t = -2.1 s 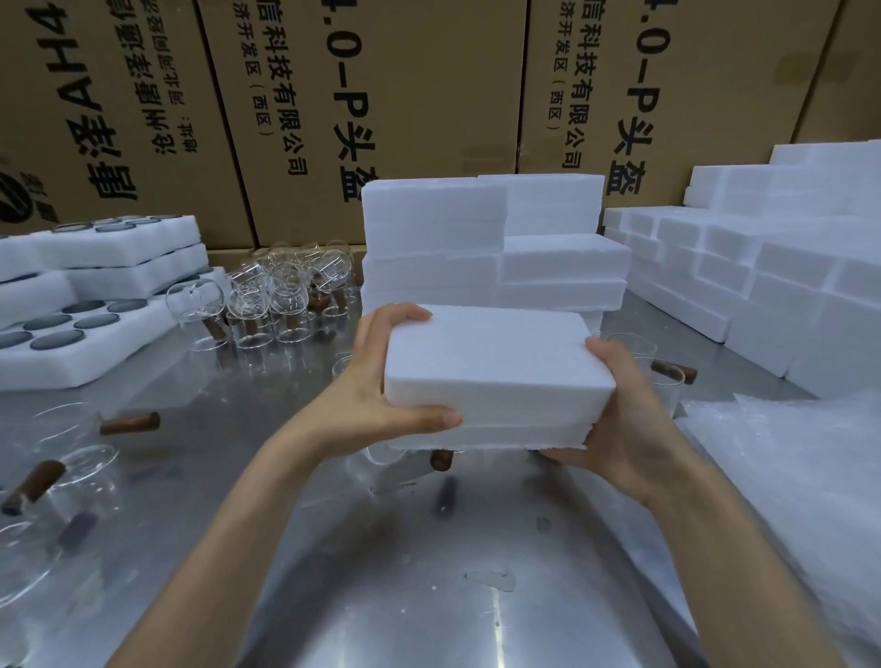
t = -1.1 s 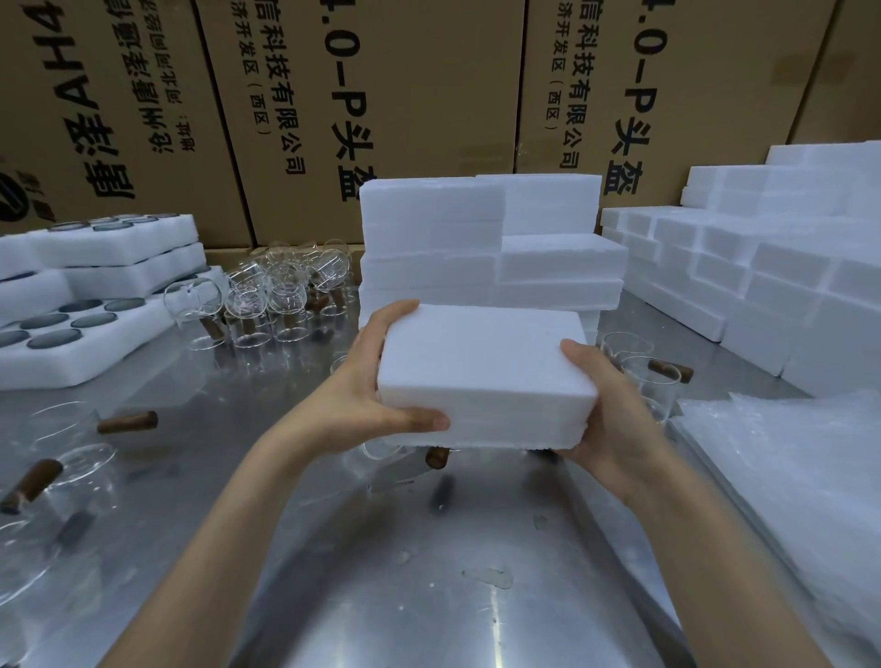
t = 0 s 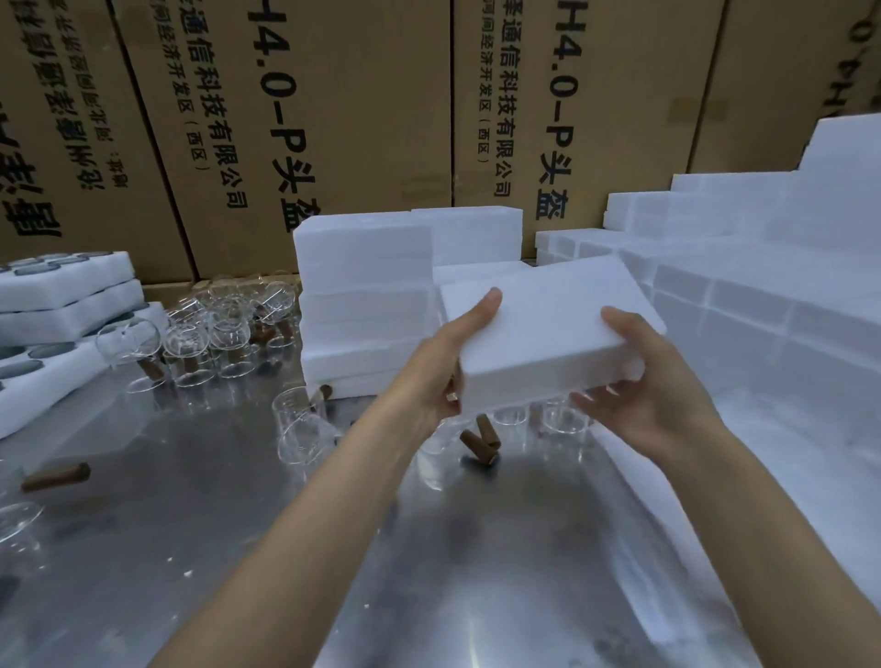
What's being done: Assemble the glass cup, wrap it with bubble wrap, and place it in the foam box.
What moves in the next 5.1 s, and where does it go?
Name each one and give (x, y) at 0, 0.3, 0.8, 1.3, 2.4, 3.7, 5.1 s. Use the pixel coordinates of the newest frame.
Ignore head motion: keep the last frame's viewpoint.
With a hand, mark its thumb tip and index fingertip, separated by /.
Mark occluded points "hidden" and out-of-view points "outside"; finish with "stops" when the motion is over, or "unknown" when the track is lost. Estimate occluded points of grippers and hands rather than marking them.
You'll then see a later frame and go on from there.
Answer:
white foam box: (548, 332) (638, 317) (631, 326) (606, 341) (591, 328) (576, 312) (556, 337)
glass cup with wooden handle: (551, 372) (551, 372) (551, 372) (551, 372) (551, 372) (551, 372) (557, 319)
left hand: (500, 297)/(497, 328) (567, 355)/(563, 348) (564, 382)/(550, 382) (521, 376)/(531, 380) (589, 447)/(621, 420) (591, 455)/(613, 431) (491, 482)/(513, 459)
right hand: (598, 315)/(602, 324) (683, 286)/(689, 324) (663, 302)/(671, 328) (631, 312)/(641, 337) (545, 336)/(569, 314) (556, 311)/(547, 300) (582, 304)/(583, 320)

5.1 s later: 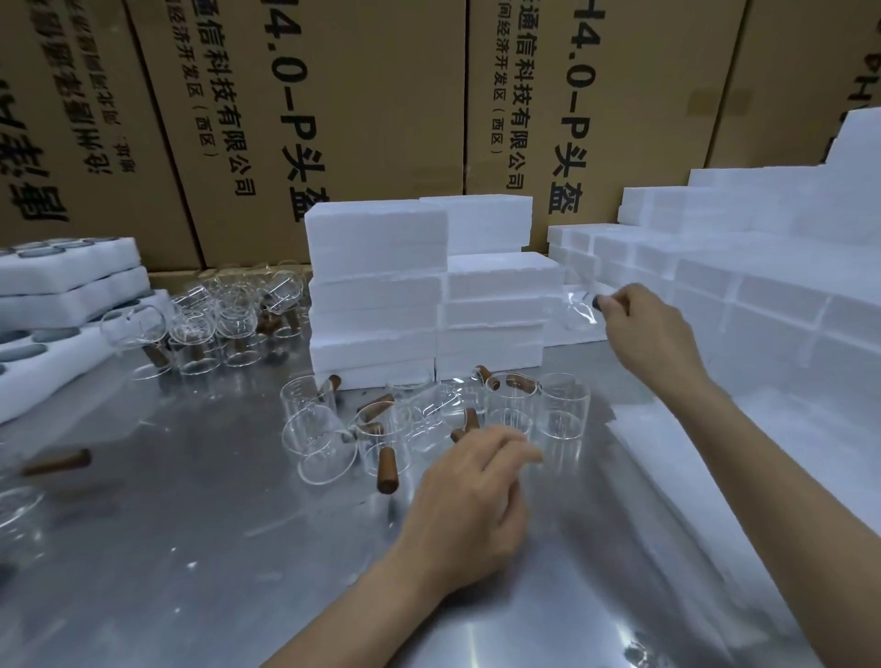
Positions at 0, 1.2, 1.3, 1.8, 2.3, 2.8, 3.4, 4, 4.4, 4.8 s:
glass cup with wooden handle: (580, 309) (475, 418) (472, 419) (463, 441) (485, 418) (484, 416) (477, 418) (469, 430) (498, 407) (501, 410)
left hand: (510, 478)/(534, 454) (510, 445)/(480, 372) (511, 443)/(479, 381) (468, 394)/(465, 391) (460, 441)/(473, 384) (518, 473)/(488, 368) (476, 403)/(459, 354) (507, 426)/(467, 394) (505, 460)/(490, 369) (480, 432)/(484, 375)
right hand: (605, 294)/(605, 312) (520, 389)/(530, 451) (518, 391)/(528, 451) (508, 396)/(517, 458) (521, 398)/(539, 453) (522, 403)/(537, 449) (510, 386)/(512, 451) (496, 420)/(510, 467) (507, 419)/(526, 455) (504, 419)/(525, 456)

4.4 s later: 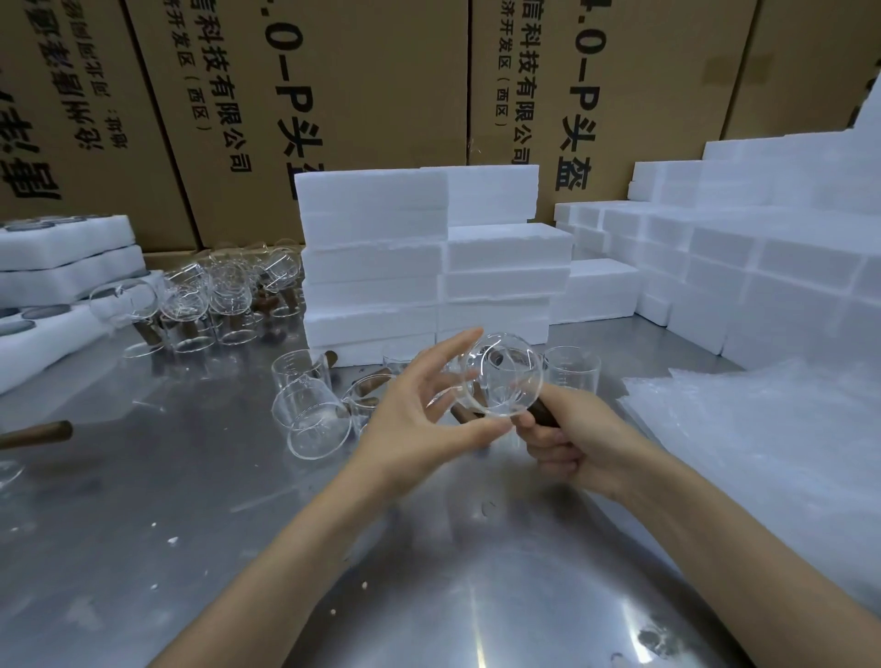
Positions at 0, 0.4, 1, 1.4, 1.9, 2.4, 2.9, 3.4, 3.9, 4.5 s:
glass cup with wooden handle: (501, 375) (504, 377) (469, 398) (459, 392) (466, 397) (444, 370) (473, 360) (483, 368) (490, 342) (492, 347)
left hand: (508, 429)/(492, 331) (481, 396)/(486, 336) (512, 388)/(464, 345) (490, 376)/(478, 370) (510, 425)/(485, 358) (477, 360)/(432, 328) (509, 408)/(437, 300) (492, 400)/(462, 308) (486, 384)/(447, 303) (497, 404)/(435, 297)
right hand: (510, 388)/(531, 424) (508, 388)/(529, 425) (507, 362)/(513, 437) (505, 360)/(517, 399) (502, 402)/(534, 434) (518, 342)/(485, 354) (528, 342)/(501, 351) (484, 375)/(481, 356) (527, 335)/(470, 350) (526, 345)/(474, 359)

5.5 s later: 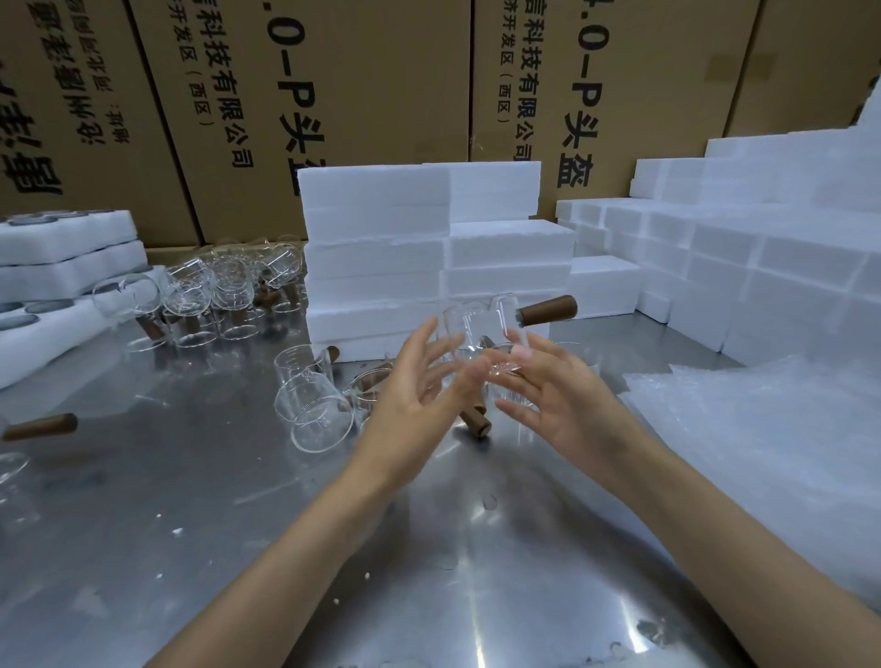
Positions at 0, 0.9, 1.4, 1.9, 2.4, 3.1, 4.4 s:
glass cup with wooden handle: (485, 332) (505, 454) (514, 455) stops
bubble wrap bag: (767, 452) (767, 452) (767, 452) (826, 456) (845, 460) (812, 455) (481, 310)
left hand: (493, 355)/(445, 308) (531, 487)/(496, 418) (542, 456)/(507, 384) (538, 439)/(511, 377) (531, 423)/(509, 372) (525, 419)/(512, 376) (385, 315)/(399, 288)
right hand: (507, 355)/(500, 330) (538, 391)/(563, 416) (685, 366)/(690, 345) (670, 402)/(667, 390) (679, 357)/(666, 335) (668, 397)/(672, 384) (568, 312)/(551, 320)

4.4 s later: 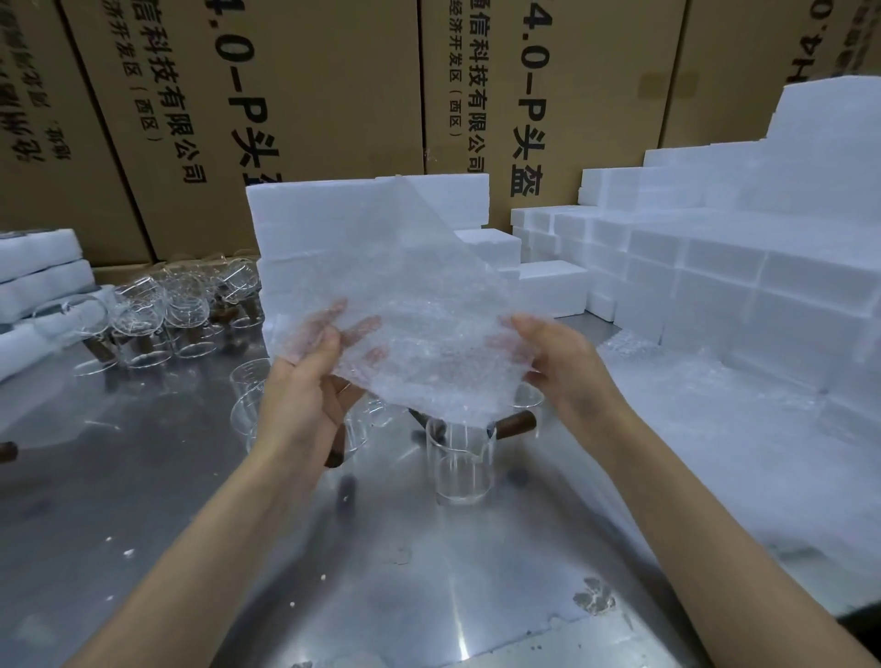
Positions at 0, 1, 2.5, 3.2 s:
glass cup with wooden handle: (463, 455) (463, 455) (526, 379) (438, 462)
bubble wrap bag: (406, 317) (472, 357) (404, 387) (424, 407)
left hand: (334, 325)/(347, 299) (405, 366)/(410, 367) (427, 424)/(422, 338) (414, 368)/(410, 368)
right hand: (507, 315)/(496, 324) (538, 314)/(494, 353) (521, 307)/(547, 352) (445, 372)/(454, 411)

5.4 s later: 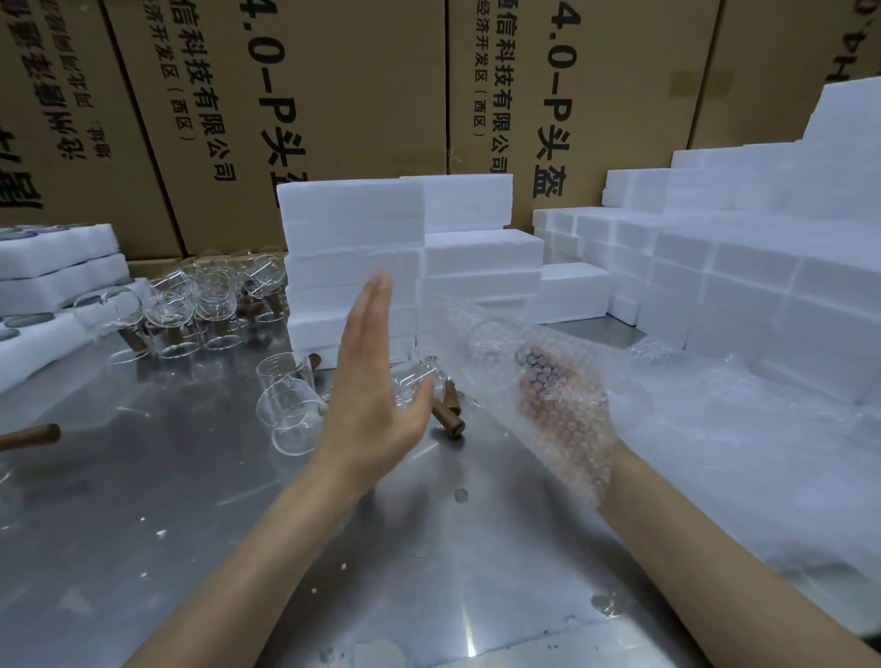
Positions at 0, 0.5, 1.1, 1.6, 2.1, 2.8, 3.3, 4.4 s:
glass cup with wooden handle: hidden (487, 394) (457, 399) (397, 357) (447, 390) (479, 431) (475, 445) (481, 455)
bubble wrap bag: hidden (534, 404) (508, 404) (458, 315) (497, 356) (488, 397) (480, 421) (486, 452)

